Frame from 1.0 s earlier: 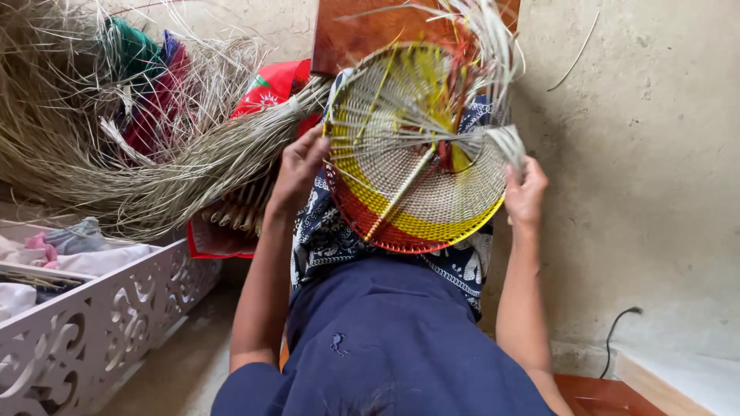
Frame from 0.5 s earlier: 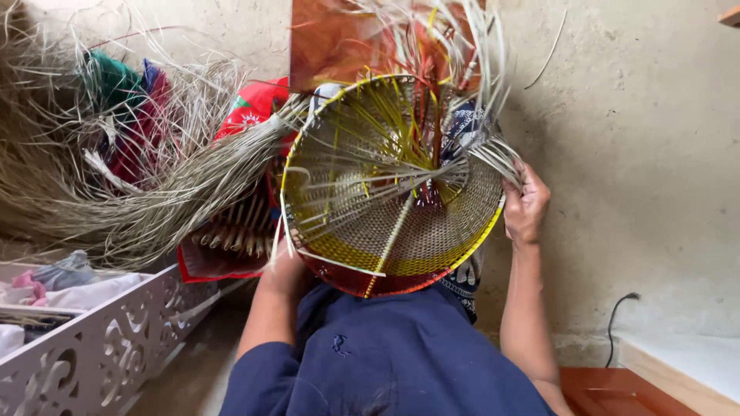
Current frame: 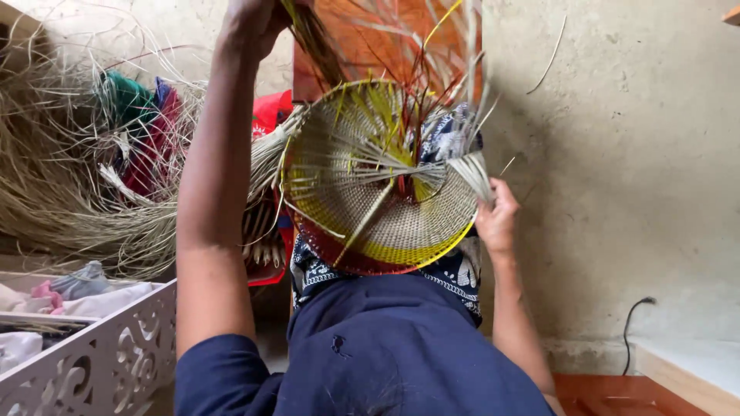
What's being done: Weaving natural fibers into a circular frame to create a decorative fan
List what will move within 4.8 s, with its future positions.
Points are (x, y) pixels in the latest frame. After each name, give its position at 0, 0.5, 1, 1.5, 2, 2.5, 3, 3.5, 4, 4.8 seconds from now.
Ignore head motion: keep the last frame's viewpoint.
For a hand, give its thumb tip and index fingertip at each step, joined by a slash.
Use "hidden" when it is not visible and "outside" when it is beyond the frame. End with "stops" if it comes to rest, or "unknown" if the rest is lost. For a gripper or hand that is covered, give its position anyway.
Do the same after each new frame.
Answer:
round woven fiber fan: (382, 179) (392, 193) (392, 190) (390, 188) (394, 184) stops
right hand: (484, 198)/(487, 180) (479, 206)/(483, 191) (477, 254)/(476, 254) (480, 302)/(481, 302) (502, 217)/(502, 203) (481, 169)/(482, 158) (480, 159)/(481, 161) (477, 157)/(479, 158) (476, 147)/(480, 152) (480, 161)/(486, 161)

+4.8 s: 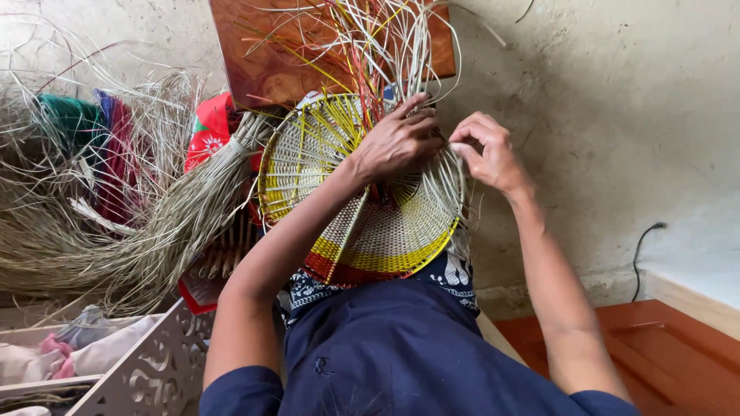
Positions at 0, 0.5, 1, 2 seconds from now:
right hand: (450, 146)/(455, 145) (453, 147)/(454, 143) (504, 103)/(499, 88) (458, 134)/(459, 136)

